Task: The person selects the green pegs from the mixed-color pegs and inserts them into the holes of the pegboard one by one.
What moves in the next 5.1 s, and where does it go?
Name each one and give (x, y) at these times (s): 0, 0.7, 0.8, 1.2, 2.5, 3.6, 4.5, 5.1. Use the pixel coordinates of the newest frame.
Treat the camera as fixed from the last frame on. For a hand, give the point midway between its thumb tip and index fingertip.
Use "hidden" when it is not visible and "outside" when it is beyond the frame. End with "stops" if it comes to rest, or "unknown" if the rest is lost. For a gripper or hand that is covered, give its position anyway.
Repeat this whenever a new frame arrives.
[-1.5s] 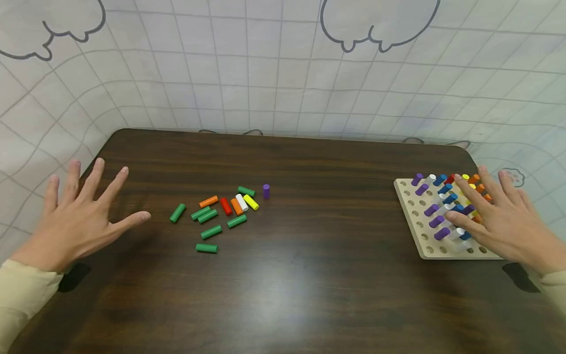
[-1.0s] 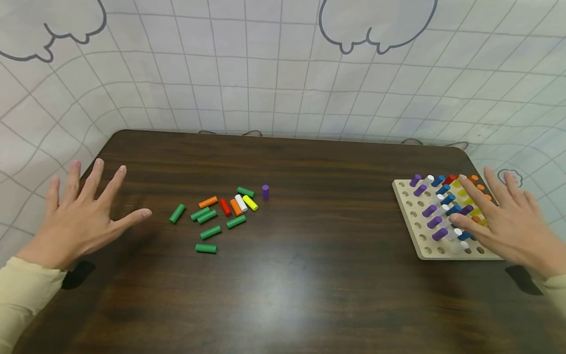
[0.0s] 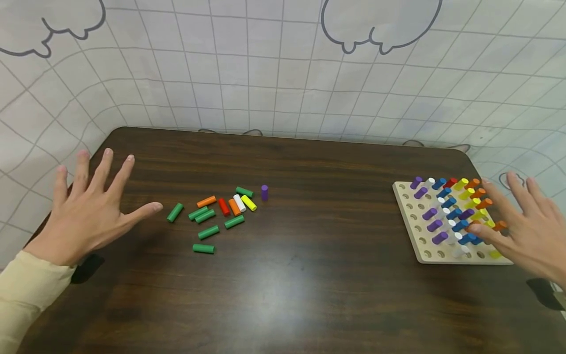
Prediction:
wooden pegboard with colored pegs: (448, 221) (448, 221) (448, 221) (448, 221) (448, 221) (443, 219) (420, 221) (410, 221)
left hand: (151, 181) (180, 178) unknown

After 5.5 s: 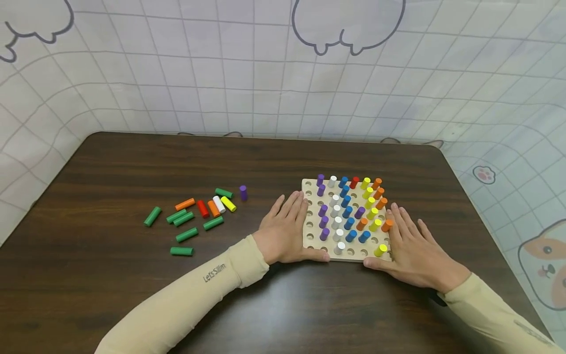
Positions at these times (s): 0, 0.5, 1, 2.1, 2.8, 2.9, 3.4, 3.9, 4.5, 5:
wooden pegboard with colored pegs: (345, 218) (326, 217) (310, 216) stops
right hand: (373, 231) (354, 229) unknown

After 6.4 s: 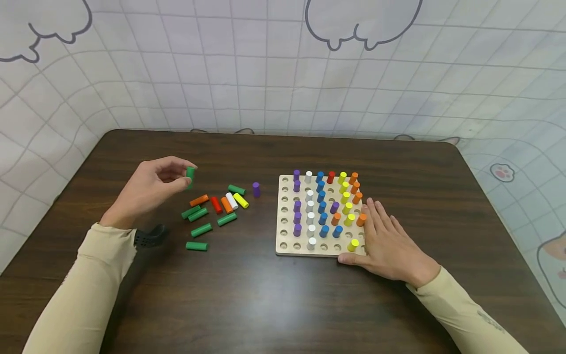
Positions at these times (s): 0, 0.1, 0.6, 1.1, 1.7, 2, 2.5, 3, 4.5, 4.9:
green peg: (190, 177) (198, 172) (246, 161) (269, 161) (289, 169) (290, 169) (287, 169) (287, 171) stops
left hand: (197, 176) (205, 173) (249, 161) (271, 162) (290, 169) (290, 168) (288, 168) (287, 172) stops

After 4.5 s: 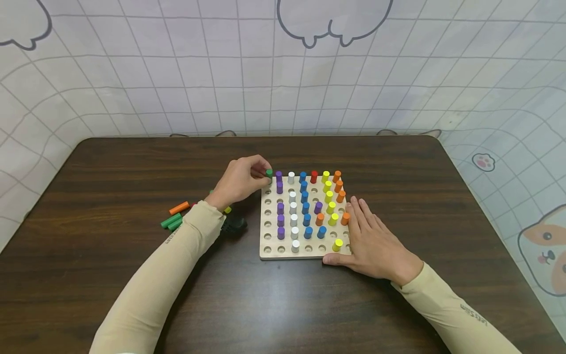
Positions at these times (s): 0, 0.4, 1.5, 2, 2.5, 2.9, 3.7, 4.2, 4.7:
left hand: (270, 177) (268, 177) (270, 178) (268, 178) (246, 172) (212, 172) (175, 196) (169, 212) (168, 214)

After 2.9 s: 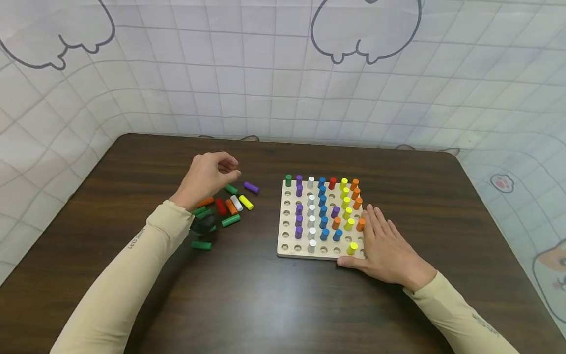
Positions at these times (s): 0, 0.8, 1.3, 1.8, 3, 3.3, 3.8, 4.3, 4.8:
green peg: (200, 209) (200, 209) (200, 209) (198, 212) (192, 215) (192, 214) (190, 211) (190, 207) (195, 196)
left hand: (240, 171) (206, 190) (199, 204) (198, 206) (194, 212) (194, 213) (192, 209) (193, 206) (197, 196)

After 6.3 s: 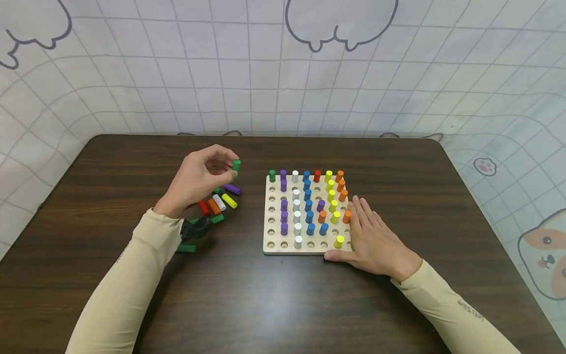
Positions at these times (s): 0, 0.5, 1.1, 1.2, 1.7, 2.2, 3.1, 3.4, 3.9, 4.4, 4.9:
green peg: (236, 167) (252, 163) (261, 168) (263, 170) (268, 175) (271, 180) (272, 181) stops
left hand: (237, 169) (254, 166) (263, 170) (264, 171) (269, 176) (270, 179) (272, 182) (272, 184) (272, 184) (272, 184) (260, 174)

